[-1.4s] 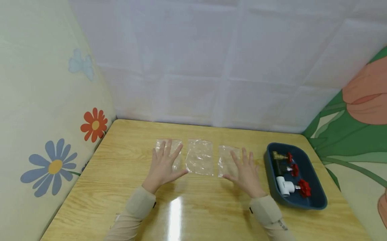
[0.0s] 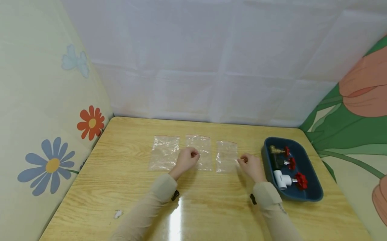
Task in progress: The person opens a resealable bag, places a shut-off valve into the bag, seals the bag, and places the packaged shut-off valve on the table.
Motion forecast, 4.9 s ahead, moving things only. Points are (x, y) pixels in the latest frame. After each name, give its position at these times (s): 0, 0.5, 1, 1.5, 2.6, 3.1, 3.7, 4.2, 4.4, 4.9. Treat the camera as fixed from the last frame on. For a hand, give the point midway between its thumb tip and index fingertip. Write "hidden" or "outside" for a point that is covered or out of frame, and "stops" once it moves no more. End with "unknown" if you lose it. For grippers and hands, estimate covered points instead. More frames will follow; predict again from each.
clear resealable plastic bag: (227, 157) (227, 157) (227, 157) (227, 157) (226, 158) (227, 159) (230, 160) (227, 163) (226, 164) (221, 167)
left hand: (201, 157) (211, 156) (212, 153) (214, 153) (219, 154) (219, 155) (219, 154) (218, 157) (216, 158) (212, 161)
right hand: (242, 160) (243, 159) (243, 158) (240, 157) (241, 158) (241, 158) (243, 158) (242, 159) (240, 160) (235, 163)

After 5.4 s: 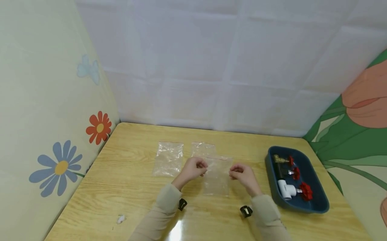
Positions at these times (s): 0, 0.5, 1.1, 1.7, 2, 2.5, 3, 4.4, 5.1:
clear resealable plastic bag: (218, 175) (212, 176) stops
left hand: (208, 171) (202, 173) (198, 174) (198, 176) (196, 172) (206, 166) stops
right hand: (232, 173) (228, 173) (224, 175) (222, 176) (222, 176) (222, 176) (224, 175) (216, 173) (218, 178)

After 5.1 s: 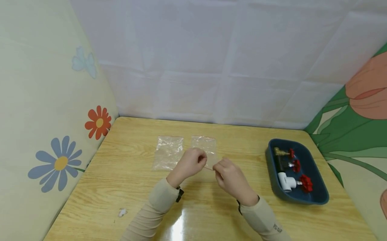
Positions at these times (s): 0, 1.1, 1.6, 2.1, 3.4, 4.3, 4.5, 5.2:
right hand: (218, 173) (215, 177) (216, 173) (217, 174) (221, 167) (222, 165) (222, 163) (249, 155)

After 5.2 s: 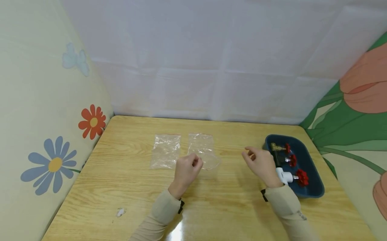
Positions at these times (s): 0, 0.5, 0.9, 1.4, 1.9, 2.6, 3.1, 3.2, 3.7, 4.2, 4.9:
right hand: (246, 152) (265, 147) (281, 142) (289, 142) (284, 146) (287, 150) unknown

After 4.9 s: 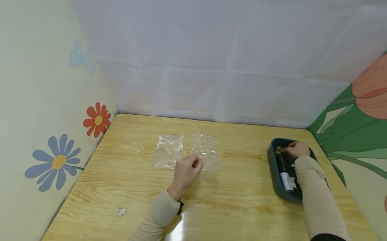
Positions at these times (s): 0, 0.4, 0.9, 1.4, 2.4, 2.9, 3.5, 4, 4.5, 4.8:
brass shut-off valve with red handle: (284, 150) (286, 148) (286, 147) (290, 145) (275, 142) (265, 143) (250, 146) (236, 152) (226, 155) (220, 157)
right hand: (291, 150) (292, 149) (291, 147) (296, 144) (281, 140) (269, 140) (254, 144) (241, 149) (227, 151) (224, 154)

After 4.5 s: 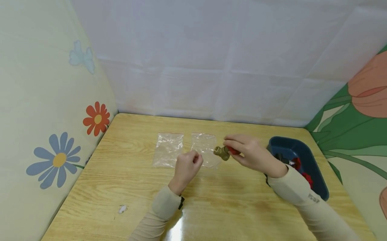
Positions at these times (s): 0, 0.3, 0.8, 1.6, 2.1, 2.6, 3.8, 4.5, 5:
clear resealable plastic bag: (209, 162) (208, 162) (208, 163) (208, 164) (209, 165) (209, 166) (209, 168) (208, 171) (207, 174)
brass shut-off valve with red handle: (226, 152) (220, 153) (215, 155) (213, 160) (212, 162) (210, 164) (211, 169) (210, 172) (210, 175)
left hand: (201, 159) (201, 159) (201, 159) (202, 159) (203, 159) (203, 159) (205, 159) (206, 162) (206, 166)
right hand: (227, 148) (223, 151) (218, 153) (213, 161) (211, 161) (208, 166) (208, 170) (210, 173) (211, 177)

